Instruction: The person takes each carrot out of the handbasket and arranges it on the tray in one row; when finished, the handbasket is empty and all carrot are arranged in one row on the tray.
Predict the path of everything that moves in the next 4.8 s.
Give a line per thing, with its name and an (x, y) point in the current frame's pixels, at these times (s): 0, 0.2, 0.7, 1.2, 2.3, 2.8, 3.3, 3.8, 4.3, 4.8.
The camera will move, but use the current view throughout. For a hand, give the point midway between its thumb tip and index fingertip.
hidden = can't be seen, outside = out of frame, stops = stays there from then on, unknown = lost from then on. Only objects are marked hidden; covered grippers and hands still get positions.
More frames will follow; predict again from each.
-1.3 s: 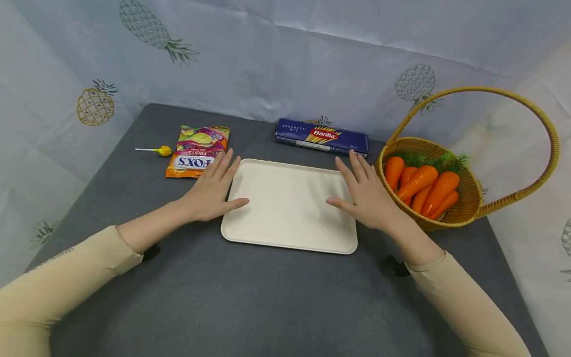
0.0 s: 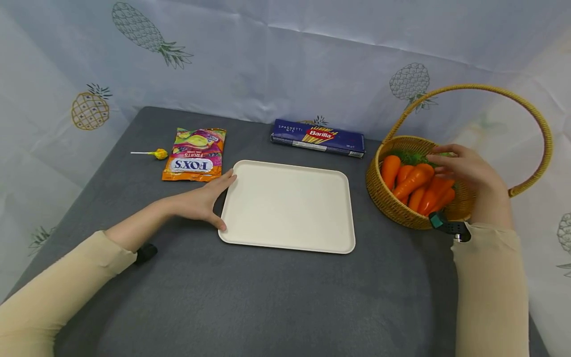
orange carrot with green top: (414, 180) (414, 180) (414, 180) (412, 181) (420, 164) (405, 159) (378, 165) (345, 173) (317, 184) (296, 190)
right hand: (432, 153) (433, 157) (430, 159) (418, 164) (429, 145) (415, 137) (384, 142) (349, 149) (317, 161) (294, 168)

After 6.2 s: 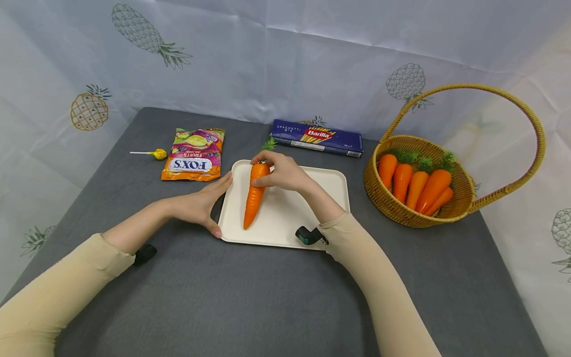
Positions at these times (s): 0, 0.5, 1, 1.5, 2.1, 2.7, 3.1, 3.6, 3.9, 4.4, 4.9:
orange carrot with green top: (255, 194) (247, 195) (238, 196) stops
right hand: (250, 173) (242, 174) (234, 175) (233, 175) (232, 175) (239, 171) (248, 164) (271, 146) (298, 130) (347, 105) (391, 105)

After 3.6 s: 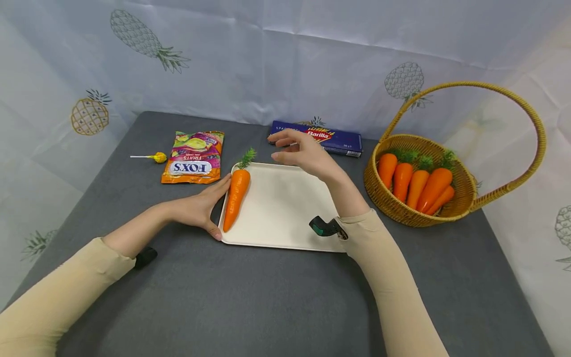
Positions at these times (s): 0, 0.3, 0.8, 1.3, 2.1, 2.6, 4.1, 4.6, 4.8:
right hand: (269, 147) (295, 131) (344, 105) (388, 105) (438, 121) (450, 135) (438, 171) (443, 160) (449, 151)

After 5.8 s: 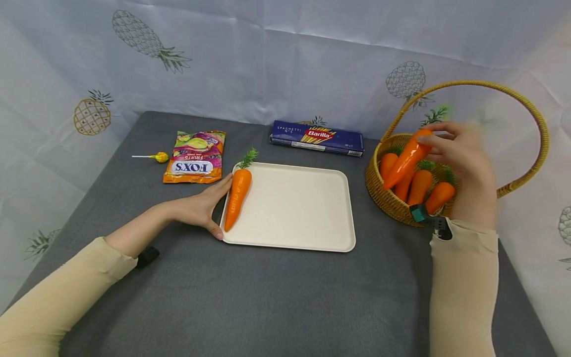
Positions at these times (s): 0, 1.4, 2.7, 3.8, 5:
orange carrot with green top: (408, 160) (347, 176) (305, 193) (282, 198) (258, 201)
right hand: (424, 133) (353, 148) (306, 168) (280, 173) (257, 176)

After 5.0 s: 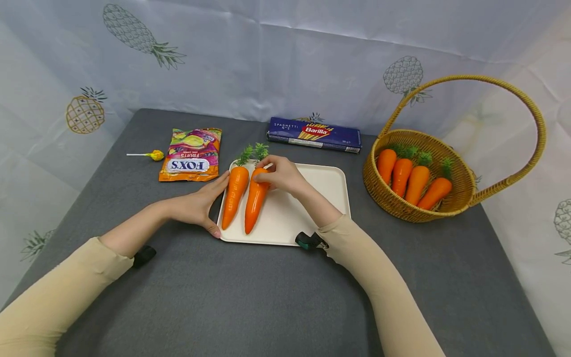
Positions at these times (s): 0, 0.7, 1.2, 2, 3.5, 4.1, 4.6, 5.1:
right hand: (254, 174) (250, 175) (250, 174) (251, 174) (269, 156) (296, 137) (332, 120) (369, 115)

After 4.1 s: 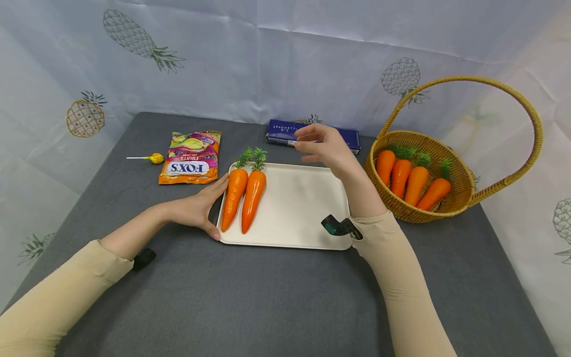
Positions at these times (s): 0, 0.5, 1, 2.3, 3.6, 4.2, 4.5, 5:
right hand: (295, 138) (330, 122) (367, 117) (397, 133) (388, 150) (385, 155) (384, 154) (389, 148)

